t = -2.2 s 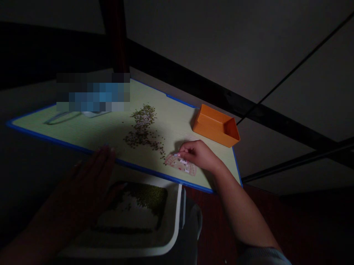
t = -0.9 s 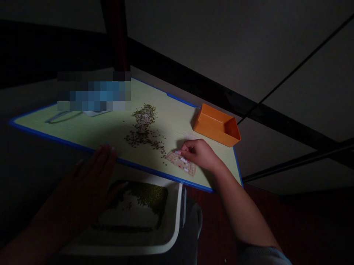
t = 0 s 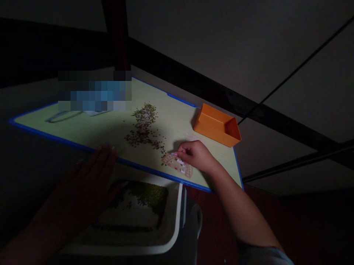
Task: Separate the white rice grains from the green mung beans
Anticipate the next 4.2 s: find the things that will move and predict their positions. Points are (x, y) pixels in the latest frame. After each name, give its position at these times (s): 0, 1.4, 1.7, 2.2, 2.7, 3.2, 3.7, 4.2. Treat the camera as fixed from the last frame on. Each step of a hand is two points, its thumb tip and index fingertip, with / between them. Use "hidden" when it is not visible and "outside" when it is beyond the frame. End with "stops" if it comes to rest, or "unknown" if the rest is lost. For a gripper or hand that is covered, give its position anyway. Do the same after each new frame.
clear pink plastic protractor: (178, 164) (180, 157) (178, 157) (176, 162) stops
right hand: (175, 154)/(180, 159) (179, 147)/(182, 152) (176, 148)/(179, 153) (174, 151)/(177, 156) (174, 149)/(176, 154) (172, 151)/(174, 155) stops

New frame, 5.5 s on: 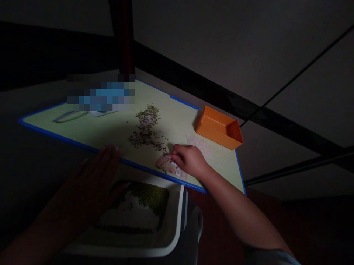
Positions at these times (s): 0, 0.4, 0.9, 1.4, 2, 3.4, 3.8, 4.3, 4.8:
clear pink plastic protractor: (171, 167) (169, 168) (171, 169) (176, 165) (183, 157) (181, 163) (183, 161) stops
right hand: (169, 157)/(173, 159) (168, 159)/(173, 161) (169, 160)/(174, 162) (172, 154)/(177, 158) (181, 148)/(183, 151) (179, 152)/(185, 157) (182, 149)/(187, 155) stops

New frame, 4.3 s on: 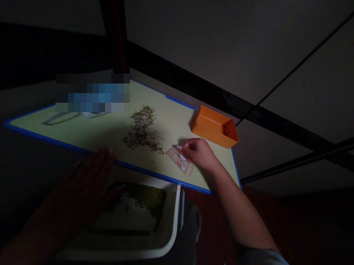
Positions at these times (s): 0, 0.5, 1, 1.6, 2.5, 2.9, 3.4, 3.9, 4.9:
clear pink plastic protractor: (180, 160) (180, 159) (178, 159) (178, 160) (176, 162) (177, 162) (178, 160) (187, 151) (179, 143)
right hand: (179, 148)/(183, 155) (178, 149)/(182, 155) (177, 148)/(181, 155) (176, 148)/(181, 155) (174, 151)/(179, 157) (175, 152)/(181, 157) (179, 150)/(182, 154) (191, 143)/(194, 145) (184, 142)/(184, 145)

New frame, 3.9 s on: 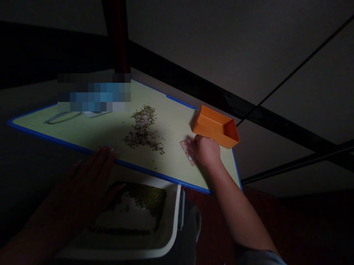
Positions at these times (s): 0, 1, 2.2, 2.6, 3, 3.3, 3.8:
clear pink plastic protractor: (188, 151) (179, 142) (177, 136) (161, 145) (160, 151) (164, 153) (175, 145)
right hand: (192, 142)/(195, 145) (184, 142)/(184, 144) (181, 144)/(173, 130) (167, 156)/(153, 148) (169, 159)/(156, 157) (171, 161)/(159, 161) (182, 148)/(175, 142)

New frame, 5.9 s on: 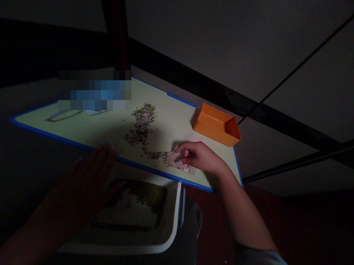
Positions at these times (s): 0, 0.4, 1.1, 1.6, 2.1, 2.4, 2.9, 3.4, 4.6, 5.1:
clear pink plastic protractor: (180, 162) (176, 166) (174, 168) (182, 157) (181, 156) (181, 157) (182, 158) (182, 158) (179, 163) (176, 168)
right hand: (180, 162)/(175, 156) (176, 166)/(172, 159) (174, 170)/(171, 162) (184, 155)/(178, 151) (183, 154)/(178, 150) (182, 154)/(177, 151) (183, 156)/(178, 152) (182, 157)/(177, 153) (180, 162)/(177, 156) (175, 167)/(173, 162)

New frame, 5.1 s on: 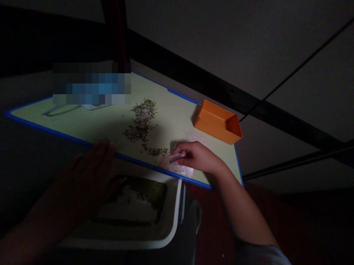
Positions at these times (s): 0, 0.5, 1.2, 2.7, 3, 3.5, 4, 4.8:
clear pink plastic protractor: (176, 165) (176, 165) (175, 164) (175, 162) (178, 157) (180, 157) (180, 159) (177, 160)
right hand: (175, 164)/(174, 159) (175, 164)/(172, 158) (174, 163)/(170, 158) (175, 158)/(170, 155) (179, 153)/(174, 150) (181, 153)/(176, 151) (181, 155)/(174, 153) (179, 155)/(174, 153)

